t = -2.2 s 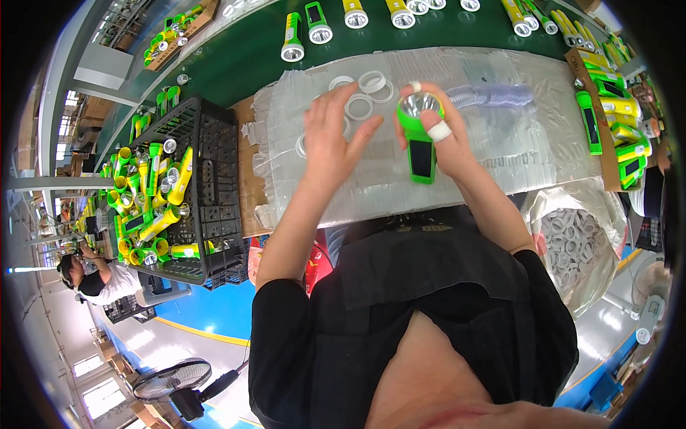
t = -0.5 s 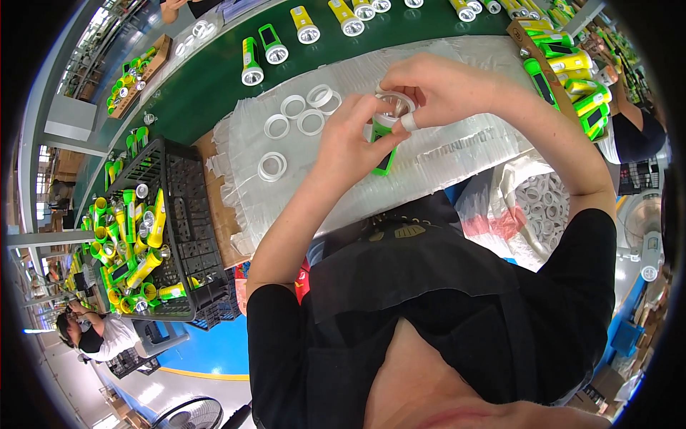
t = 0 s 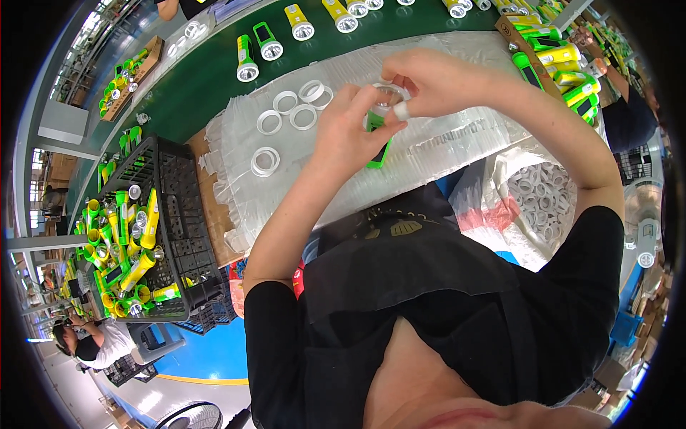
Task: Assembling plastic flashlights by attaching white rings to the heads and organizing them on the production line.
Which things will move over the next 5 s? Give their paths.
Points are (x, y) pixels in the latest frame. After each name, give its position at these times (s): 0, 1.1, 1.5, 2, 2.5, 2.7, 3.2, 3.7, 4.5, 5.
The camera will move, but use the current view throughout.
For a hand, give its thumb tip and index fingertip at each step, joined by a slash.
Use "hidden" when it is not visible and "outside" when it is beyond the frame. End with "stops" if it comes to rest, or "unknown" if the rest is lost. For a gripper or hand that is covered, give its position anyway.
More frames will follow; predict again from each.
green and yellow flashlight: (378, 137) (377, 124) (371, 126) (209, 77) (196, 73) stops
green and yellow flashlight: (526, 71) (526, 71) (526, 71) (520, 67) (442, 71) (392, 111) (402, 168) (420, 142) (358, 112) (362, 107)
white plastic ring: (388, 99) (377, 83) (328, 97) (216, 85) (194, 86) stops
white plastic ring: (303, 117) (303, 117) (303, 117) (303, 117) (303, 117) (303, 117) (303, 117) (303, 117) (303, 117) (318, 140)
left hand: (397, 120)/(383, 98) (376, 116)/(353, 98) (313, 120)/(301, 83) (218, 84)/(204, 83) (383, 63)/(378, 65) (345, 91)/(352, 86) (383, 132)/(393, 113) (380, 107)/(375, 81) (314, 120)/(297, 103) (325, 145)/(313, 132)
right hand: (387, 121)/(397, 84) (359, 146)/(363, 117) (383, 172)/(366, 155) (520, 78)/(531, 71) (421, 88)/(443, 53) (384, 136)/(385, 95) (382, 129)/(365, 126) (409, 115)/(391, 112) (354, 104)/(344, 89) (349, 105)/(341, 88)

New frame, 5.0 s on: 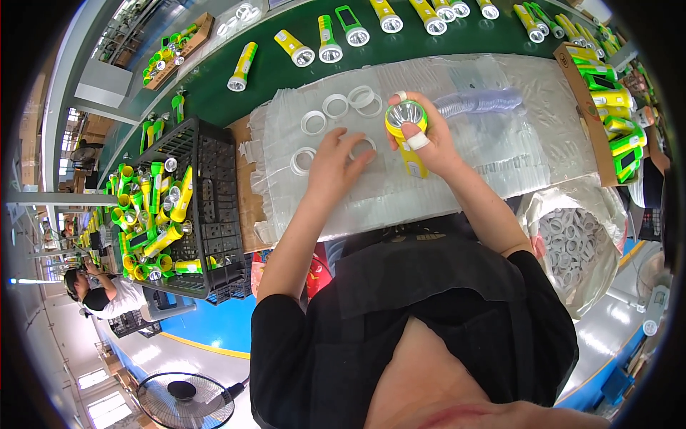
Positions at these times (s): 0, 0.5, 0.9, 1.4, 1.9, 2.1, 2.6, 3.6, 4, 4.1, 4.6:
green and yellow flashlight: (409, 137) (407, 148) (419, 153) (429, 155) (431, 151) (430, 147) (411, 150) (300, 72) (297, 50) stops
white plastic ring: (361, 149) (387, 118) (418, 120) (439, 121) (442, 111) (441, 103) (407, 121) (252, 73) (290, 69) stops
left hand: (368, 154)/(357, 139) (400, 147)/(389, 123) (421, 154)/(416, 125) (446, 149)/(436, 124) (450, 142)/(439, 115) (451, 139)/(442, 114) (429, 137)/(408, 118) (261, 57)/(254, 57) (262, 56)/(246, 46) (194, 87)/(185, 77) (174, 243)/(171, 225)
right hand: (397, 125)/(391, 104) (390, 131)/(387, 102) (431, 135)/(427, 98) (455, 133)/(450, 110) (436, 125)/(455, 97) (441, 117)/(465, 97) (391, 175)/(406, 146) (357, 96)/(364, 65) (377, 111)/(374, 85) (369, 110)/(366, 86) (192, 182)/(182, 173)

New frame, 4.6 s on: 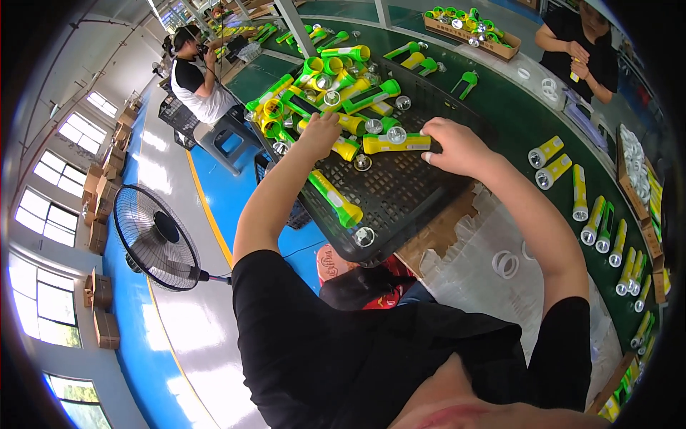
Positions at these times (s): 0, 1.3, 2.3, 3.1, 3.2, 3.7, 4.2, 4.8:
yellow and green flashlight: (397, 143) hidden (586, 285) (600, 390) (595, 406) outside (570, 420) outside
green and yellow flashlight: (336, 198) (339, 177) (571, 310) (582, 390) (579, 400) (571, 415) (580, 408) (590, 398)
bunch of yellow and green flashlights: (334, 120) (339, 79) (360, 97) (357, 85) (376, 67) (607, 346) (596, 381) (594, 377)
yellow and green flashlight: hidden (333, 77) (351, 94) (341, 86) (353, 70) (598, 334) (591, 375) (584, 384)
green and yellow flashlight: hidden hidden hidden hidden hidden (610, 350) (597, 386) (605, 368)
left hand: (322, 142)/(338, 129) (347, 95)/(329, 83) (357, 112)/(360, 100) (365, 88)/(360, 77) (385, 77)/(379, 63) (599, 355)/(608, 338) (599, 387)/(595, 379) (601, 381)/(601, 371)
right hand: (428, 152)/(428, 133) (370, 190)/(370, 178) (580, 316)/(596, 301) (594, 388)/(595, 390) (589, 401)/(589, 397) (566, 427)/(568, 416) (578, 413)/(580, 410) outside/(571, 413)

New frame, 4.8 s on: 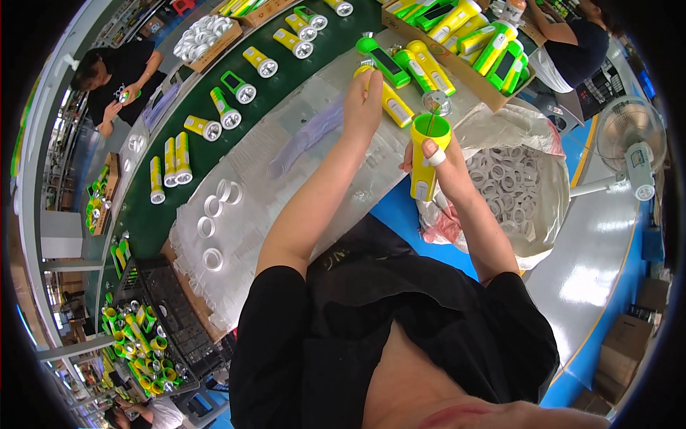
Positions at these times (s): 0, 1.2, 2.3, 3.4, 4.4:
yellow and green flashlight: (427, 157) (275, 216) (219, 211) (236, 218) (247, 223)
yellow and green flashlight: (390, 101) (371, 98) stops
white plastic ring: (225, 190) (225, 190) (225, 190) (251, 185) (265, 159)
left hand: (378, 75)/(376, 73) (296, 175)/(278, 153) (230, 188)/(225, 179) (263, 209)/(244, 192) (277, 182)/(258, 170)
right hand: (426, 136)/(414, 124) (293, 180)/(286, 171) (236, 199)/(229, 182) (261, 197)/(239, 180) (268, 174)/(267, 140)

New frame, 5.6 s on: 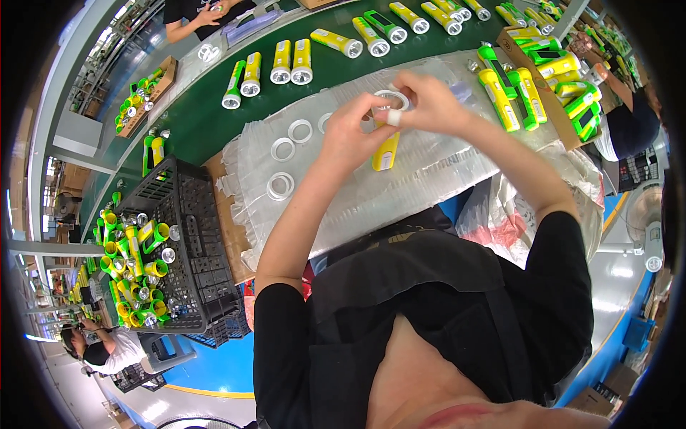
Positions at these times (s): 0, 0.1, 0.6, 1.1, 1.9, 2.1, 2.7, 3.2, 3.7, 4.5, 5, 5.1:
yellow and green flashlight: (387, 142) (388, 137) (313, 139) (226, 96) (251, 82) stops
yellow and green flashlight: (499, 100) (499, 100) (499, 100) (497, 85) (402, 189) (412, 183) (425, 172) (403, 183) (380, 136) (385, 138) (393, 141) (394, 142)
white plastic ring: (390, 103) (388, 108) hidden hidden (254, 95) stops
white plastic ring: (327, 123) (327, 123) (327, 123) (327, 123) (327, 123) (327, 123) (327, 123) (327, 123) (327, 123) (373, 115) (397, 112) (398, 112)
left hand: (401, 128)/(389, 107) (395, 128)/(383, 108) (256, 118)/(264, 110) (237, 87)/(225, 87) (387, 159)/(391, 147) (398, 147)/(402, 128) (405, 139)/(407, 117) (380, 158)/(398, 139) (339, 116)/(331, 91) (383, 141)/(376, 113) (407, 137)/(396, 113) (409, 136)/(398, 112)
right hand: (388, 119)/(400, 91) (386, 139)/(395, 107) (377, 115)/(389, 104) (492, 92)/(505, 78) (380, 164)/(369, 157) (398, 147)/(385, 144) (414, 147)/(400, 140) (388, 157)/(374, 153) (371, 126)/(365, 109) (386, 123)/(380, 89) (410, 121)/(405, 104) (411, 122)/(408, 104)

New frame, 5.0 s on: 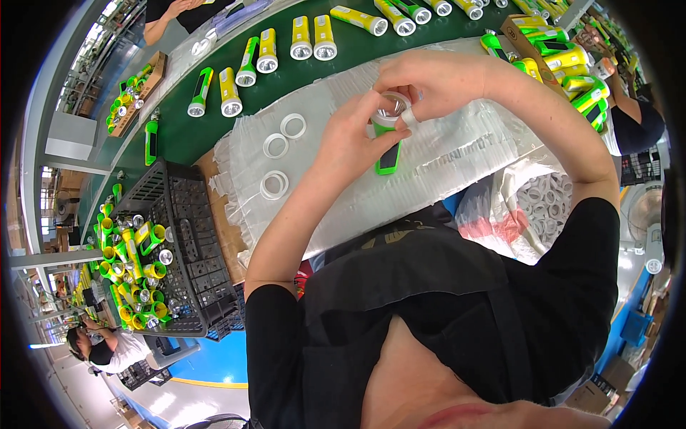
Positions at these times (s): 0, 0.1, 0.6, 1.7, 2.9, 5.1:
yellow and green flashlight: (388, 142) (389, 143) (392, 153) (386, 200) (227, 80) (227, 80)
green and yellow flashlight: (494, 47) (494, 47) (494, 47) (494, 47) (440, 79) (364, 131)
white plastic ring: (392, 106) (393, 106) (398, 101) (347, 196) (223, 98) (223, 98)
white plastic ring: (293, 125) (293, 125) (293, 125) (293, 125) (293, 125) (309, 93)
left hand: (403, 133)/(391, 107) (405, 132)/(393, 107) (412, 127)/(399, 102) (371, 188)/(368, 159) (394, 61)/(405, 66) (318, 105)/(309, 84)
right hand: (407, 116)/(400, 98) (407, 118)/(404, 98) (395, 114)/(407, 88) (397, 236)/(385, 226) (423, 94)/(442, 59) (354, 121)/(346, 105)

